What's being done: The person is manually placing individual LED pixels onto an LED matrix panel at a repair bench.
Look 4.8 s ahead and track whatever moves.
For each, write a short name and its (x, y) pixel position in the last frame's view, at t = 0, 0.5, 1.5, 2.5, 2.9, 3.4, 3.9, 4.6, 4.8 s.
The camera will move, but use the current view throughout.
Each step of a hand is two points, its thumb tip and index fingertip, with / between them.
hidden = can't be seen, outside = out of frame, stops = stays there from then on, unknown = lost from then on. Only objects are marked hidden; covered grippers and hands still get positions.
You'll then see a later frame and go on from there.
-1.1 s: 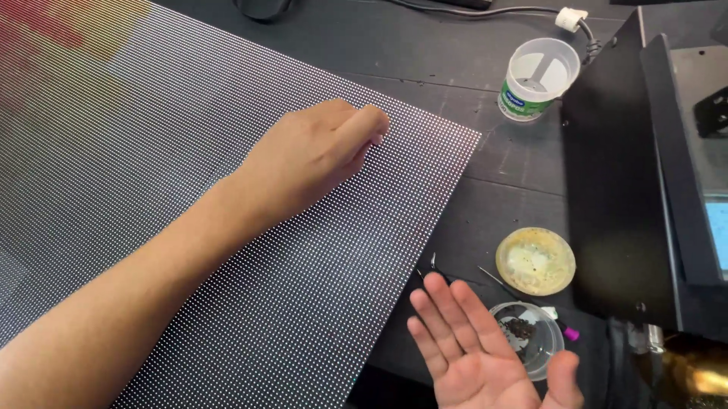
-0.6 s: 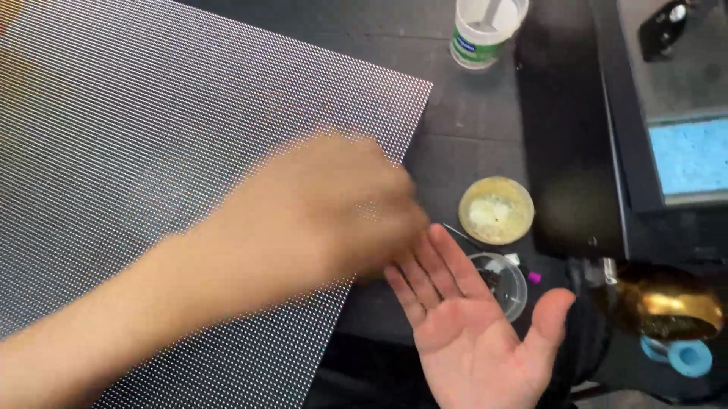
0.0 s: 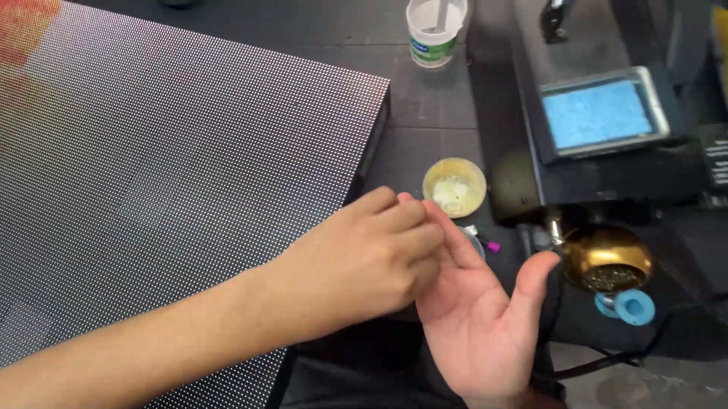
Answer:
left hand: (433, 263)/(406, 272) (457, 269)/(444, 261) (270, 118)/(287, 101) (244, 109)/(258, 94) (245, 113)/(256, 108) (249, 118)/(259, 115) stops
right hand: (553, 258)/(423, 203) (594, 268)/(458, 199) (493, 261)/(379, 209) (453, 264)/(383, 211) stops

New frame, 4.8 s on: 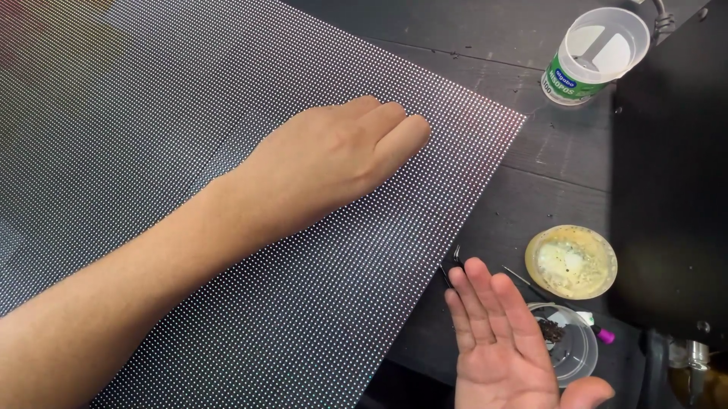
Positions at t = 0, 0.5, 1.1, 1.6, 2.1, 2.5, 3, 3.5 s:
left hand: (376, 140)/(395, 148) (374, 142)/(396, 146) (383, 133)/(398, 122) outside/(601, 388) outside outside/(612, 399) (666, 394)/(711, 342) outside/(668, 401)
right hand: (605, 388)/(500, 282) (604, 388)/(498, 281) (631, 391)/(498, 276) outside/(622, 318) outside outside/(657, 324) outside outside/(722, 352)

